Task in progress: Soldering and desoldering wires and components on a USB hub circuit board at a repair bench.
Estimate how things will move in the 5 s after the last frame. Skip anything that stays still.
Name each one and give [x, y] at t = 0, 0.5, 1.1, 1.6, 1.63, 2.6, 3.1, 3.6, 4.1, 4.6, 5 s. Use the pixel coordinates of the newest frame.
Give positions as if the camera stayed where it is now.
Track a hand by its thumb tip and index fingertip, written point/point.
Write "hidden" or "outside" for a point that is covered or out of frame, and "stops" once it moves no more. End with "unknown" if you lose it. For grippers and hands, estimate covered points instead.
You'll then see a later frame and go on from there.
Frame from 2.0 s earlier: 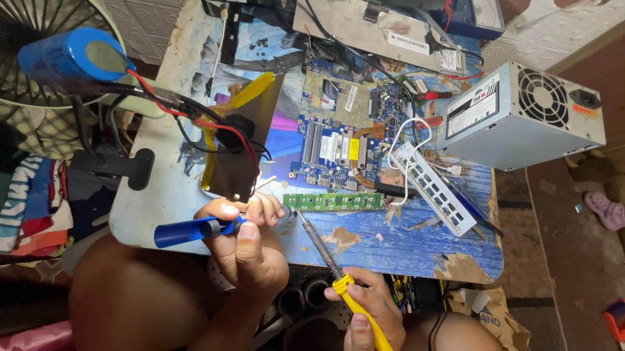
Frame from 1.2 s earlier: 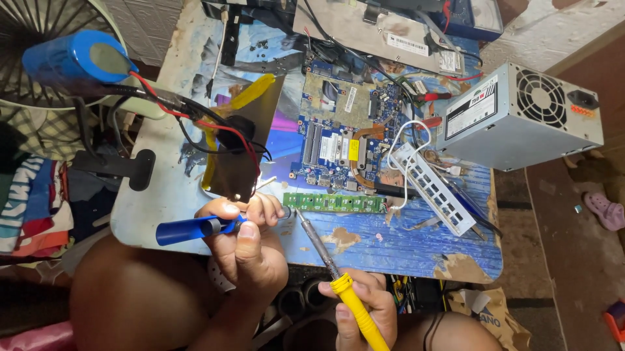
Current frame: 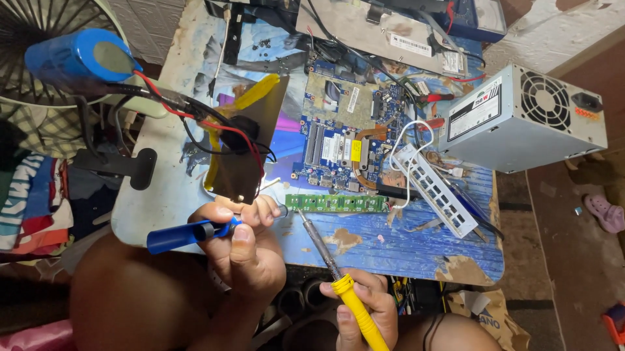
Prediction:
yellow-handled soldering iron: [344, 287] [343, 289] [344, 289] [343, 288] [343, 288] [366, 296] [372, 295] [428, 297] [399, 309] [408, 288] [346, 297]
blue desoldering pump: [215, 230] [216, 231] [220, 231] [228, 229] [228, 228] [207, 269] [243, 262] [337, 300] [351, 303] [220, 278] [214, 246]
left hand: [245, 229]/[228, 219] [245, 230]/[229, 218] [249, 233]/[235, 223] [258, 231]/[243, 220] [258, 231]/[243, 220] [227, 276]/[222, 259] [264, 285]/[270, 246] [339, 324]/[345, 267] [355, 330]/[362, 267] [242, 288]/[235, 263] [234, 248]/[219, 234]
right hand: [348, 306]/[357, 290] [347, 307]/[357, 294] [349, 304]/[357, 294] [349, 304]/[357, 293] [349, 304]/[357, 293] [374, 317]/[381, 299] [381, 317]/[388, 296] [393, 334]/[404, 315] [378, 323]/[359, 304] [400, 329]/[405, 301] [357, 316]/[350, 293]

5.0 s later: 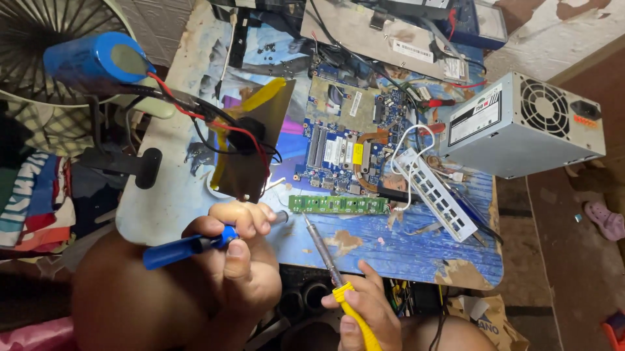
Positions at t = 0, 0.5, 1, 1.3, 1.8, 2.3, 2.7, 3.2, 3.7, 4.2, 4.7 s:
yellow-handled soldering iron: [344, 294] [336, 290] [336, 289] [336, 289] [337, 290] [337, 288] [336, 288] [336, 288] [338, 287] [364, 275] [363, 272]
blue desoldering pump: [215, 241] [216, 232] [216, 233] [219, 236] [224, 234] [225, 233] [230, 232] [234, 230] [236, 229] [234, 230] [230, 230]
left hand: [235, 244]/[221, 229] [238, 236]/[221, 222] [238, 237]/[222, 223] [242, 240]/[226, 226] [245, 236]/[230, 223] [247, 236]/[232, 222] [252, 236]/[237, 221] [257, 235]/[242, 223] [258, 234]/[243, 222] [256, 235]/[240, 220] [251, 234]/[237, 219]
right hand: [355, 313]/[347, 290] [344, 309]/[336, 287] [342, 309]/[337, 286] [342, 309]/[337, 287] [343, 309]/[336, 288] [344, 308]/[337, 286] [344, 310]/[337, 287] [344, 309]/[337, 286] [347, 309]/[339, 285] [377, 295]/[370, 268] [376, 285]/[367, 261]

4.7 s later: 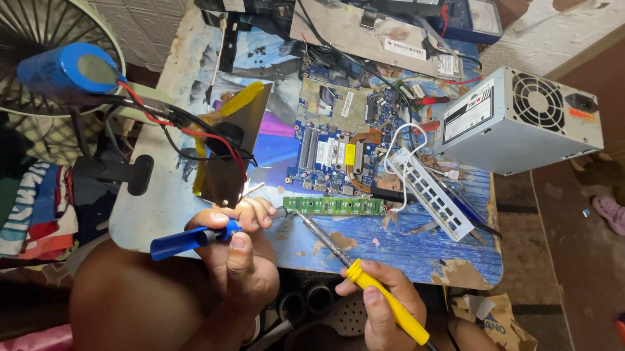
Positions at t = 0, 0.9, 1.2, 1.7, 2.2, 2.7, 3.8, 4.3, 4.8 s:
yellow-handled soldering iron: [358, 273] [358, 272] [357, 271] [356, 271] [355, 270] [355, 270] [416, 284] [437, 275] [441, 260]
blue desoldering pump: [219, 234] [223, 235] [231, 234] [234, 232] [234, 232] [236, 232] [312, 281] [348, 279] [294, 275]
left hand: [240, 238]/[227, 223] [246, 240]/[230, 225] [252, 238]/[237, 225] [256, 234]/[241, 222] [258, 233]/[241, 223] [259, 233]/[244, 224] [319, 295]/[324, 253] [341, 304]/[357, 251] [302, 271]/[315, 256]
right hand: [371, 287]/[363, 262] [371, 286]/[363, 262] [370, 284]/[362, 261] [370, 286]/[361, 261] [368, 284]/[360, 261] [367, 284]/[360, 260] [393, 345]/[403, 308] [395, 320]/[405, 286] [487, 277]/[443, 255]

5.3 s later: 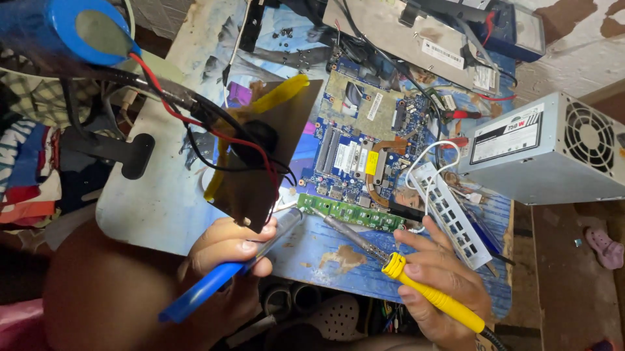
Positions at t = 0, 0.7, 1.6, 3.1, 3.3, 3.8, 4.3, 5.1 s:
blue desoldering pump: [239, 265] [244, 257] [247, 252] [231, 257] [235, 254] [241, 250] [248, 250] [241, 249]
left hand: [264, 267]/[250, 254] [268, 254]/[255, 242] [269, 251]/[257, 238] [243, 272]/[242, 242] [249, 262]/[247, 238] [252, 259]/[250, 236] [257, 259]/[256, 239] [251, 256]/[247, 237]
right hand: [405, 287]/[406, 267] [402, 278]/[402, 259] [402, 273]/[400, 255] stops

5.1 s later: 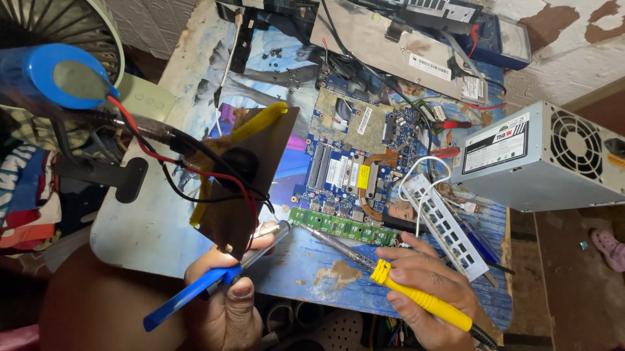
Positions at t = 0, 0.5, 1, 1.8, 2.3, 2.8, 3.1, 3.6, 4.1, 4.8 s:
yellow-handled soldering iron: [382, 272] [382, 272] [383, 272] [381, 271] [382, 271] [450, 283] [453, 289] [465, 288] [466, 319] [391, 254]
blue desoldering pump: [229, 273] [238, 278] [243, 283] [244, 290] [241, 298] [284, 316] [350, 312] [373, 340] [283, 310] [232, 284]
left hand: [239, 281]/[236, 261] [247, 286]/[247, 264] [251, 292]/[255, 269] [256, 293]/[263, 274] [252, 305]/[256, 282] [290, 318]/[304, 301] [352, 330]/[375, 274] outside/[406, 301] [304, 333]/[310, 290] [257, 265]/[247, 268]
right hand: [391, 291]/[392, 272] [392, 292]/[392, 272] [392, 292]/[392, 270] [391, 291]/[390, 268] [393, 290]/[391, 267] [443, 325]/[441, 290] [435, 331]/[401, 286] [437, 326]/[435, 312] outside/[499, 321] [420, 267]/[400, 251]

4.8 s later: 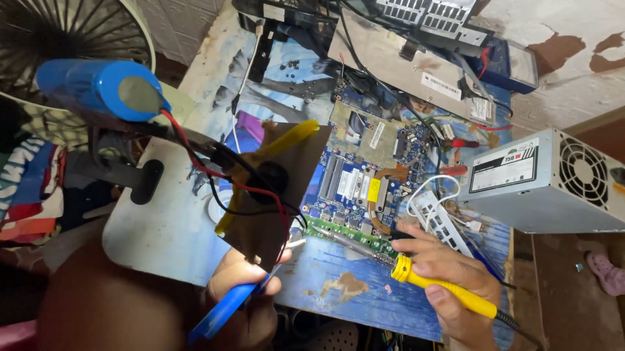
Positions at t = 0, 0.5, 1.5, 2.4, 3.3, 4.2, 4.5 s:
yellow-handled soldering iron: [403, 269] [397, 271] [395, 269] [395, 268] hidden [428, 261] [402, 268]
blue desoldering pump: [247, 291] [247, 293] [252, 294] [258, 301] [382, 325] [250, 323] [254, 305]
left hand: [272, 273]/[263, 275] [265, 274]/[264, 280] [281, 287]/[267, 278] [284, 287]/[283, 281] [378, 346]/[395, 312] [281, 314]/[276, 300] [276, 288]/[270, 288]

